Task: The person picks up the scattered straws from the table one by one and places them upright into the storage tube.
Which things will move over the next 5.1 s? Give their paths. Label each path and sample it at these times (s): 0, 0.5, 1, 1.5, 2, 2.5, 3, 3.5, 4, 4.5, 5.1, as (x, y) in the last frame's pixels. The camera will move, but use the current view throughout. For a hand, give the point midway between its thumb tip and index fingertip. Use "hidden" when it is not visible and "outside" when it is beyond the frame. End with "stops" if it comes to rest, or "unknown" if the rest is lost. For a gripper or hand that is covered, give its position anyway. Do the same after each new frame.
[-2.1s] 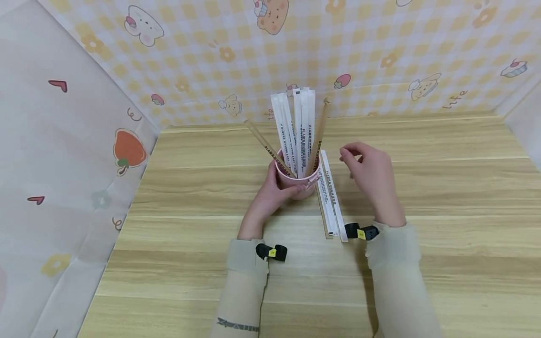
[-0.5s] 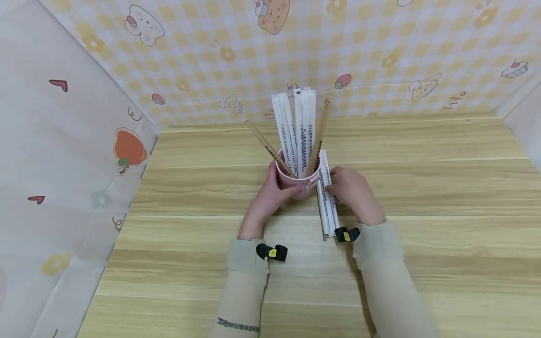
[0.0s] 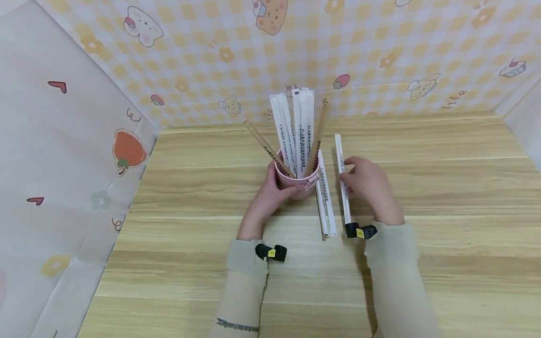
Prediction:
white paper-wrapped straw: (342, 178) (356, 138) (352, 135) (330, 132) (319, 139) stops
right hand: (340, 170) (353, 134) (355, 126) (323, 142) (314, 151) (312, 154) (323, 149) (328, 157) (319, 176) (315, 183) (318, 185)

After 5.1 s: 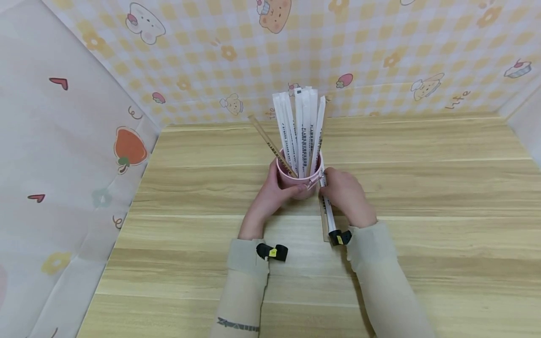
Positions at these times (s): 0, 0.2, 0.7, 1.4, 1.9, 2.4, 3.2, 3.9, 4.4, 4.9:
white paper-wrapped straw: (326, 194) (326, 194) (328, 187) (336, 170) (356, 131) (356, 132) (321, 136) (326, 136) stops
right hand: (320, 185) (321, 185) (325, 177) (333, 162) (351, 132) (351, 129) (313, 155) (327, 148) (334, 162) (322, 187)

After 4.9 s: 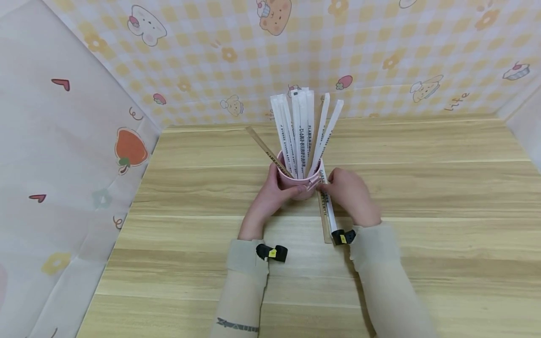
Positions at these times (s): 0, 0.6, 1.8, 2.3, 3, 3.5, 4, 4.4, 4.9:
wide white paper-wrapped straw: (328, 195) (330, 191) (395, 103) (361, 119) (328, 134) stops
right hand: (321, 188) (324, 188) (370, 123) (340, 133) (317, 156) (325, 152) (329, 158) (322, 175) (320, 189)

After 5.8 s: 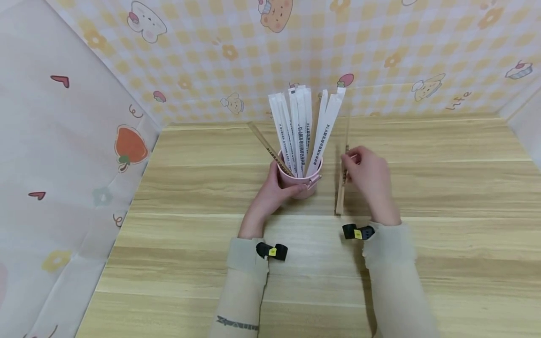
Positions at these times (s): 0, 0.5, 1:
brown paper-wrapped straw: (344, 163) (381, 110) (355, 118)
right hand: (342, 156) (364, 125) (341, 133)

